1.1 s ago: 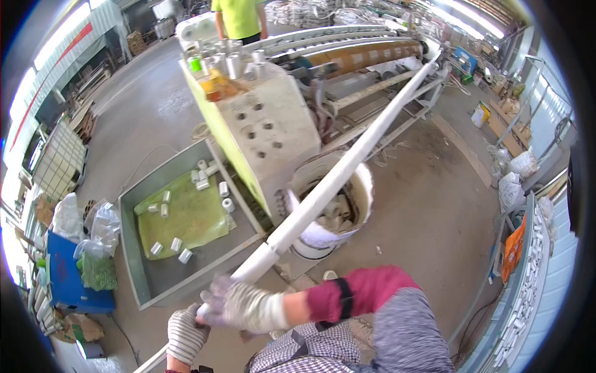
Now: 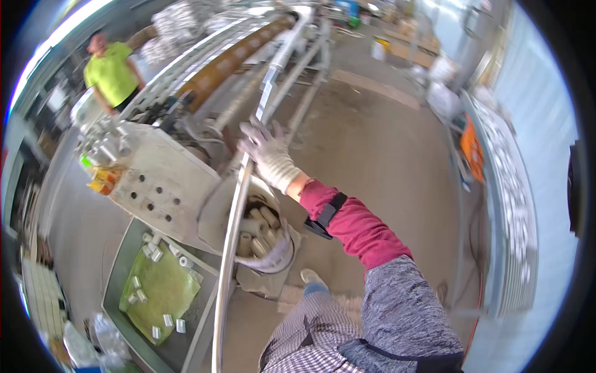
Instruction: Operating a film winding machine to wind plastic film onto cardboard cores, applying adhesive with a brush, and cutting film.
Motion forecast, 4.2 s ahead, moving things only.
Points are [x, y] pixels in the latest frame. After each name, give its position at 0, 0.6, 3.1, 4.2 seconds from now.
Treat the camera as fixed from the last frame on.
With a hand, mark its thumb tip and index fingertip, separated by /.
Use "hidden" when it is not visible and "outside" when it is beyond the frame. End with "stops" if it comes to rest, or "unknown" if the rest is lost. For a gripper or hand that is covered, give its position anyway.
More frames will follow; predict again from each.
long metal rod: [231, 247] outside [507, 273] hidden
right hand: [251, 159]/[241, 144] [394, 359]/[408, 344] [504, 303]/[507, 296] [433, 52]/[419, 35]

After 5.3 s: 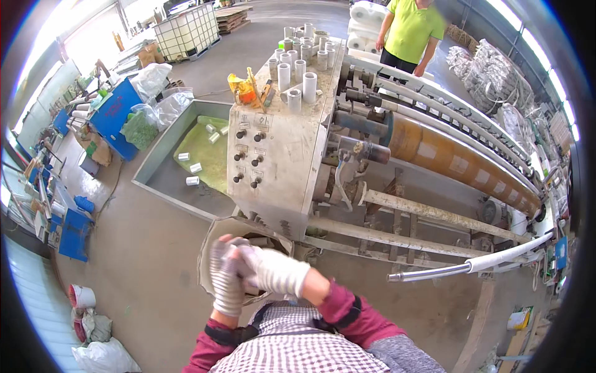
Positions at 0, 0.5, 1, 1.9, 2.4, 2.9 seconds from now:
short white core tube: hidden [237, 257] [222, 265] [370, 278] [452, 265] [464, 271]
left hand: [239, 252]/[236, 239] [212, 232]/[222, 233] [202, 249]/[207, 247] [244, 262]/[248, 251] [248, 273]/[252, 260] [268, 288]/[266, 273]
right hand: [243, 272]/[240, 258] [305, 66]/[311, 57] [335, 82]/[327, 86] [394, 278]/[382, 268] [470, 269]/[459, 258] [349, 294]/[352, 285]

